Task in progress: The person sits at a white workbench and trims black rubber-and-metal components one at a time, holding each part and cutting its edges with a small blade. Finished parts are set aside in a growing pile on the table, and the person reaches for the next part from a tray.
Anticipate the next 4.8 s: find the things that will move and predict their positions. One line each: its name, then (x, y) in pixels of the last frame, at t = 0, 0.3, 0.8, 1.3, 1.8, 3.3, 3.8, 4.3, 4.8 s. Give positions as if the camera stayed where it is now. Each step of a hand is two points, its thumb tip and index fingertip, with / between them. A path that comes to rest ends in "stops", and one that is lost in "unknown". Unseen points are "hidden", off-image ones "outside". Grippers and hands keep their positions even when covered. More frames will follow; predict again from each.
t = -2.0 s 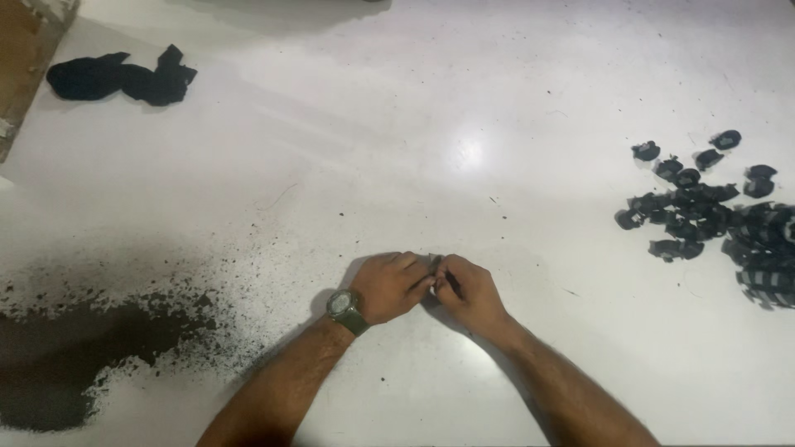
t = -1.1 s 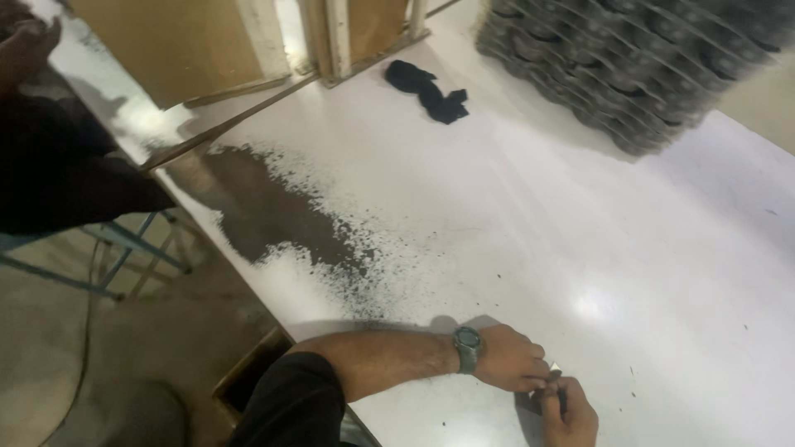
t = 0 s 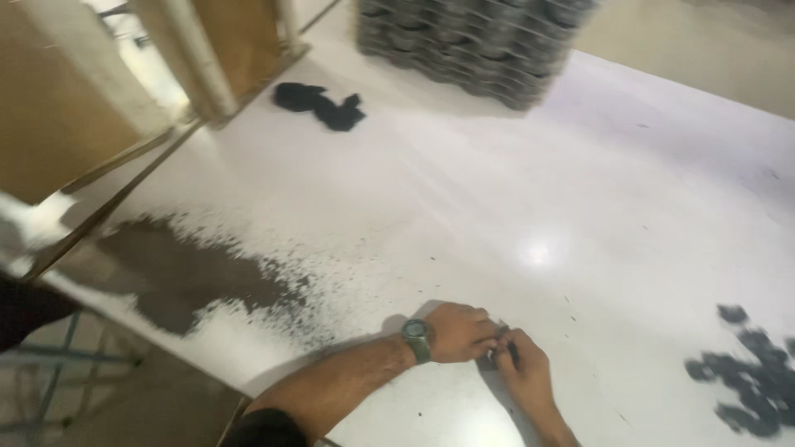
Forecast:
small blade with taped grip: (498, 341) (511, 345) (511, 352) (524, 368) (519, 376) (502, 442) (503, 438) (512, 432) (510, 434)
black stator core with metal hub: hidden hidden hidden hidden hidden hidden hidden (64, 268) (274, 272)
left hand: (502, 344)/(501, 338) (513, 350)/(511, 341) (507, 358)/(499, 352) (526, 368)/(521, 360) (530, 383)/(524, 372) (502, 370)/(499, 362) (490, 364)/(483, 353) (430, 446)/(436, 418) (303, 287)/(270, 226)
right hand: (497, 340)/(498, 342) (510, 346)/(514, 349) (510, 364)/(515, 365) (513, 362)/(524, 358) (517, 372)/(520, 363) outside/(515, 445) (503, 439)/(513, 433) (513, 427)/(523, 418) (511, 435)/(521, 428)

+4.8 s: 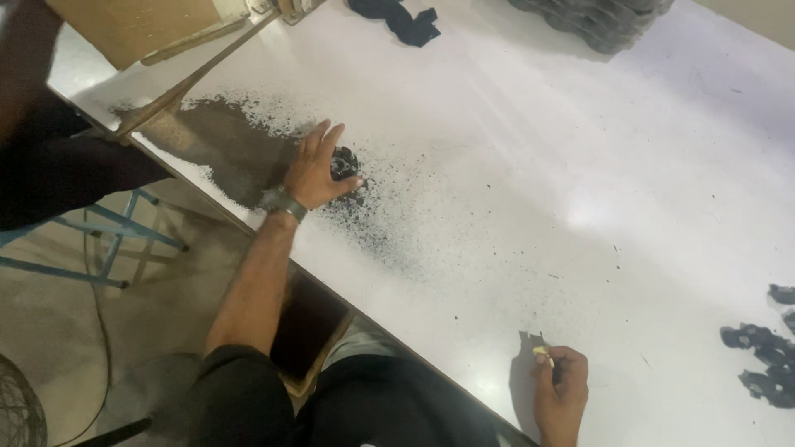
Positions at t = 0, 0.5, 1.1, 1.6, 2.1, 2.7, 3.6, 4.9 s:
small blade with taped grip: (540, 351) (546, 362) (518, 368) (505, 369) (504, 367) (500, 368) (508, 368) (497, 368)
black stator core with metal hub: (343, 165) (420, 261) (495, 348) (484, 351) (485, 350) (483, 348) (491, 350) (494, 356)
left hand: (372, 181)/(350, 115) (427, 286)/(445, 224) (487, 355)/(502, 343) (482, 351)/(487, 341) (485, 352)/(484, 345) (479, 351)/(478, 345) (480, 343)/(487, 328) (478, 346)/(483, 338)
right hand: (541, 352)/(552, 348) (546, 370)/(560, 364) (516, 372)/(532, 371) (500, 371)/(513, 362) (500, 368)/(510, 359) (495, 370)/(506, 359) (500, 365)/(513, 360) (490, 368)/(502, 362)

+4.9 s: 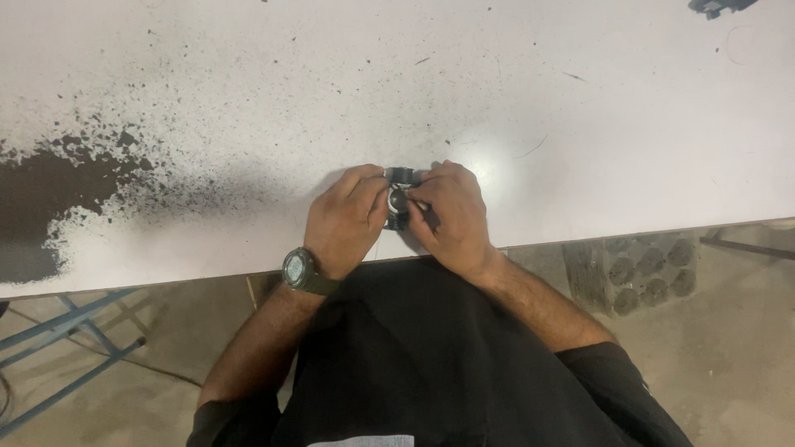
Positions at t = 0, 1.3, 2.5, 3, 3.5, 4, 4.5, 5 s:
small blade with taped grip: (415, 202) (551, 141) (462, 156) (486, 157) (481, 166) (447, 196) (429, 227) (430, 228)
black stator core with metal hub: (397, 199) (520, 147) (566, 132) stops
black stator core with metal hub: hidden hidden hidden outside (124, 124) (368, 225) (397, 238) (397, 235)
left hand: (385, 194)/(383, 182) (306, 322)/(307, 314) (211, 242)/(205, 239) (255, 301)/(251, 295) (161, 158)/(83, 59) (404, 241)/(361, 197) (394, 237)/(382, 234) (403, 236)/(401, 216)
right hand: (410, 205)/(414, 194) (547, 142)/(558, 132) (462, 166)/(474, 143) (489, 169)/(501, 150) (484, 177)/(493, 160) (450, 205)/(461, 189) (425, 228)/(430, 219) (423, 230)/(431, 216)

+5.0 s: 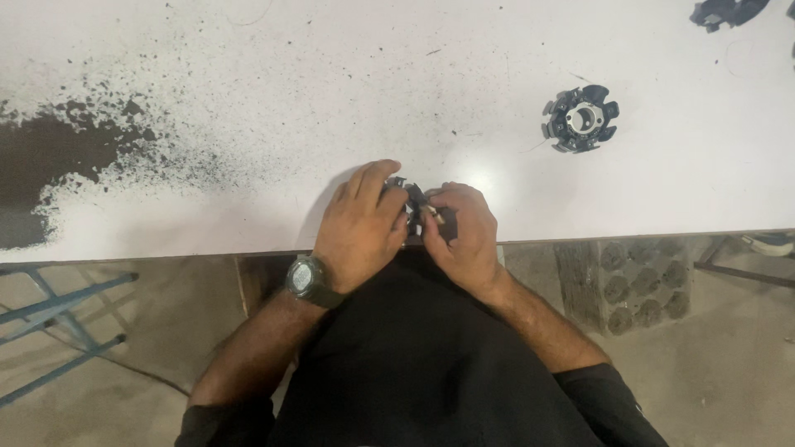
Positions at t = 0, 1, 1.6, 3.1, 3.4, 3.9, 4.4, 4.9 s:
small blade with taped grip: (432, 211) (424, 219) (420, 216) (423, 227) (424, 228) (421, 229) (420, 230) (495, 171)
black stator core with metal hub: (400, 209) (398, 208) (397, 208) (402, 221) (403, 220) (402, 222) (402, 220) (469, 172)
left hand: (405, 217)/(404, 196) (399, 210)/(395, 208) (396, 211)/(393, 207) (385, 216)/(382, 209) (387, 217)/(385, 208) (389, 214)/(387, 206) (386, 219)/(382, 213) (340, 314)/(336, 302)
right hand: (425, 213)/(434, 197) (420, 221)/(422, 208) (418, 220)/(418, 210) (414, 226)/(417, 219) (417, 225)/(420, 218) (416, 226)/(419, 220) (411, 226)/(413, 219) (489, 169)/(494, 160)

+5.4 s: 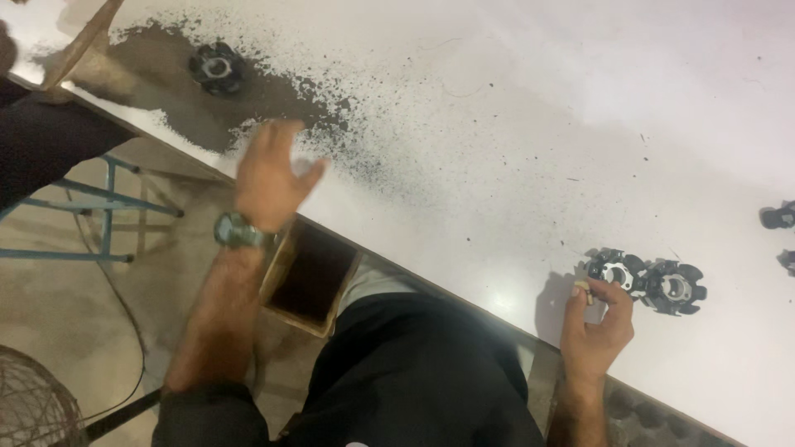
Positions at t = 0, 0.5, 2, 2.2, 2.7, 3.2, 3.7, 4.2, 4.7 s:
small blade with taped grip: (581, 287) (580, 290) (505, 298) (502, 296) (508, 298) (507, 296) (513, 291) (506, 285) (494, 295)
black stator core with metal hub: (216, 68) (336, 104) (489, 277) (488, 278) (486, 278) (489, 277) (487, 277) (493, 286) (490, 285)
left hand: (326, 161)/(301, 123) (334, 153)/(340, 66) (478, 282)/(480, 274) (481, 285)/(484, 276) (481, 279)/(480, 273) (477, 268)/(474, 257) (477, 269)/(479, 258) (478, 278)/(486, 268) (475, 274)/(477, 267)
right hand: (580, 290)/(592, 282) (578, 293)/(591, 287) (496, 295)/(508, 285) (494, 294)/(506, 285) (500, 296)/(512, 287) (500, 295)/(511, 287) (505, 289)/(517, 281) (501, 292)/(511, 281) (488, 297)/(497, 289)

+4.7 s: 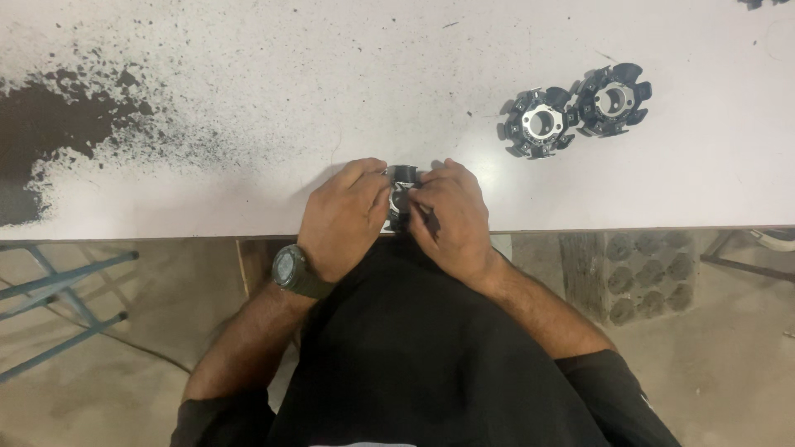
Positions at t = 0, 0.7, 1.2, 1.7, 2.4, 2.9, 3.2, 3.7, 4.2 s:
small blade with taped grip: (416, 202) (416, 204) (457, 187) (648, 169) (688, 169) (529, 170) (464, 196) (458, 213) (457, 212)
black stator core with metal hub: (400, 199) (399, 200) (404, 199) (554, 120) (680, 73) stops
black stator core with metal hub: hidden hidden (138, 38) (138, 38) (138, 38) (302, 130) (423, 201) stops
left hand: (384, 192)/(383, 183) (380, 197)/(377, 188) (376, 184)/(346, 147) (554, 168)/(576, 77) (501, 62)/outside (317, 170)/(293, 98) (437, 230)/(425, 167) (427, 199)/(424, 186) (423, 201)/(422, 192)
right hand: (413, 206)/(414, 196) (408, 203)/(410, 193) (452, 184)/(462, 177) (644, 176)/(669, 172) (680, 178)/(699, 177) (530, 178)/(547, 164) (461, 201)/(474, 186) (449, 211)/(457, 199) (451, 210)/(457, 196)

